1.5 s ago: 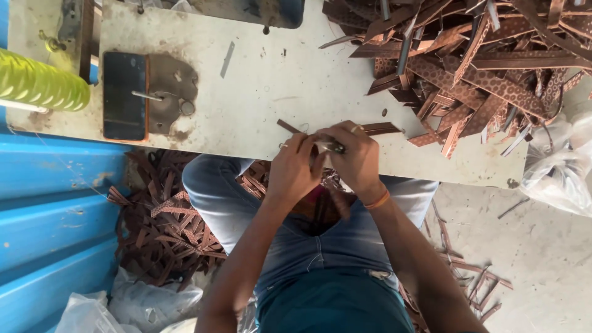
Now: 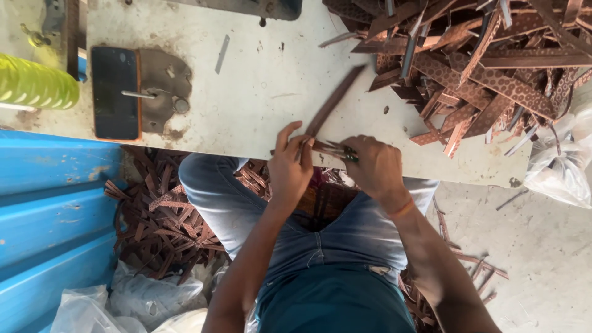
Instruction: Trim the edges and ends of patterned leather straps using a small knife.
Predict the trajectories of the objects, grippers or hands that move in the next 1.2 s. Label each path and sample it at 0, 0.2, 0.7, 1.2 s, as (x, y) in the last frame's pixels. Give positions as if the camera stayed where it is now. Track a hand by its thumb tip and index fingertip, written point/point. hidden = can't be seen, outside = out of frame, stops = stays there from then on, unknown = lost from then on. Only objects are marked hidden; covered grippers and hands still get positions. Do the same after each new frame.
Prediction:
right hand: (345, 153)/(343, 145) (347, 151)/(345, 141) (328, 151)/(341, 130) (333, 148)/(334, 138)

